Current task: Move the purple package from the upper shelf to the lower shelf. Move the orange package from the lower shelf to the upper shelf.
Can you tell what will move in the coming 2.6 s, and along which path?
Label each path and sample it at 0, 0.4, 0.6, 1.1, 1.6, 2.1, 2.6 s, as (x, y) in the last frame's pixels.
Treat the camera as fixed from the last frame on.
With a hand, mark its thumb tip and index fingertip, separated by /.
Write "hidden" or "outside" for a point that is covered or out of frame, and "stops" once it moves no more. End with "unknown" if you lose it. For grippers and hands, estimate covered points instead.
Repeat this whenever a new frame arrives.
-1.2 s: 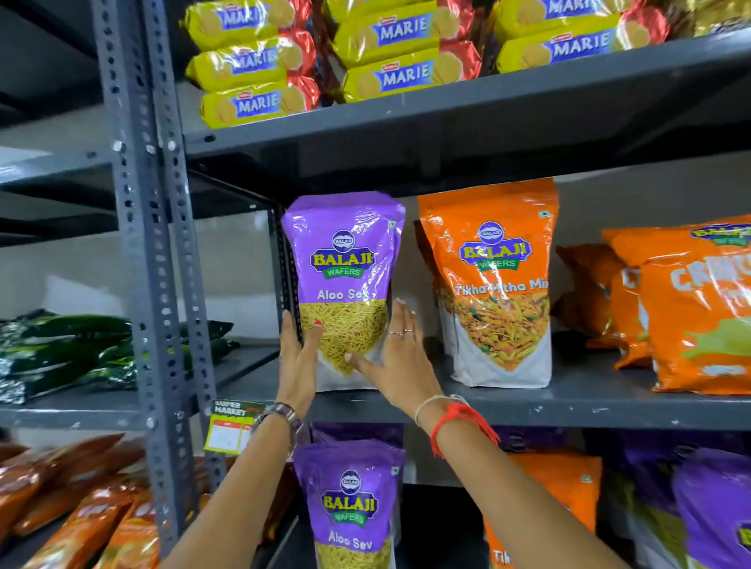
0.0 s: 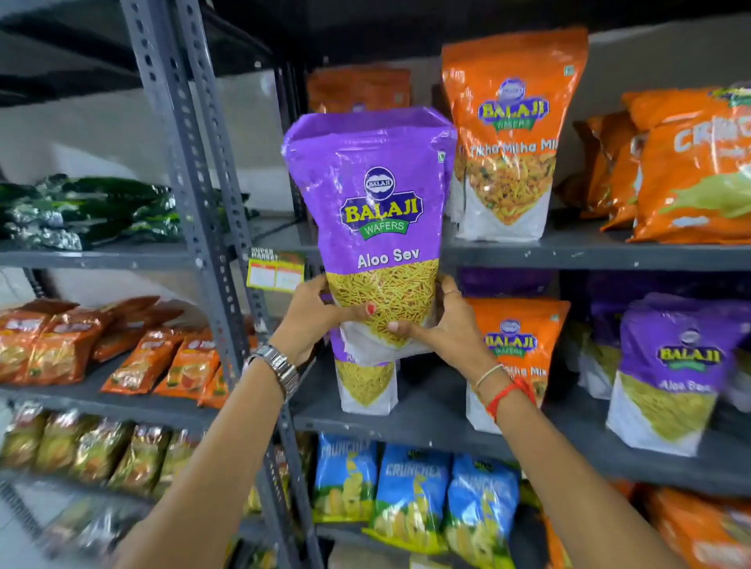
purple Balaji Aloo Sev package: (378, 235) (403, 348) (412, 359) (412, 357) (415, 351) stops
orange Balaji Tikha Mitha Mix package: (516, 358) (516, 358) (516, 358) (516, 358) (516, 358) (507, 360) (517, 341)
left hand: (373, 311)/(362, 283) (407, 419)/(378, 394) (419, 420)/(388, 407) (430, 402)/(398, 399) (471, 400)/(455, 379) (495, 404)/(477, 383) (496, 398)/(479, 375)
right hand: (388, 328)/(419, 284) (415, 427)/(436, 376) (421, 431)/(437, 383) (434, 413)/(443, 375) (499, 408)/(544, 392) (511, 415)/(531, 397) (519, 413)/(543, 395)

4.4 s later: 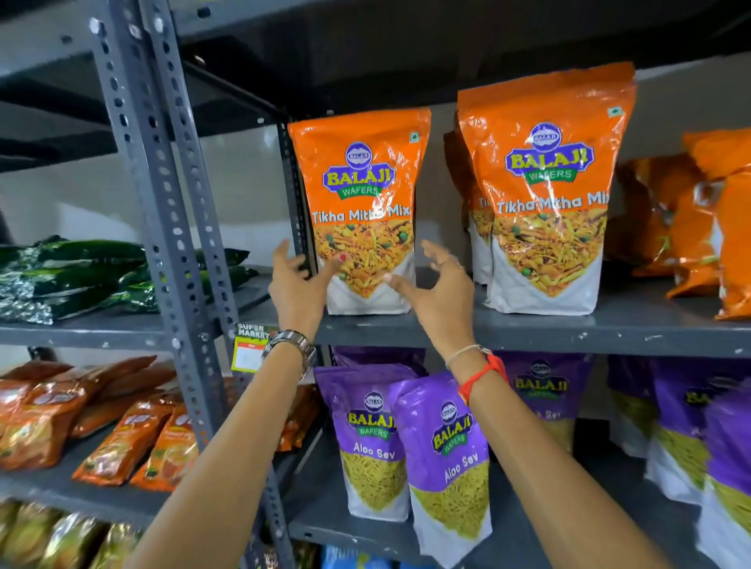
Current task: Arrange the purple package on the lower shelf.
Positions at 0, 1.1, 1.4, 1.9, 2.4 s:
purple Balaji Aloo Sev package: (446, 460) (449, 449) (502, 440) (546, 445) (550, 443)
left hand: (341, 257)/(292, 241) (430, 501)/(414, 482) (466, 479)/(461, 463) (507, 480)/(509, 471) (517, 478)/(509, 465)
right hand: (385, 275)/(414, 248) (473, 482)/(476, 472) (518, 481)/(528, 476) (560, 484)/(577, 489) (574, 481)/(613, 476)

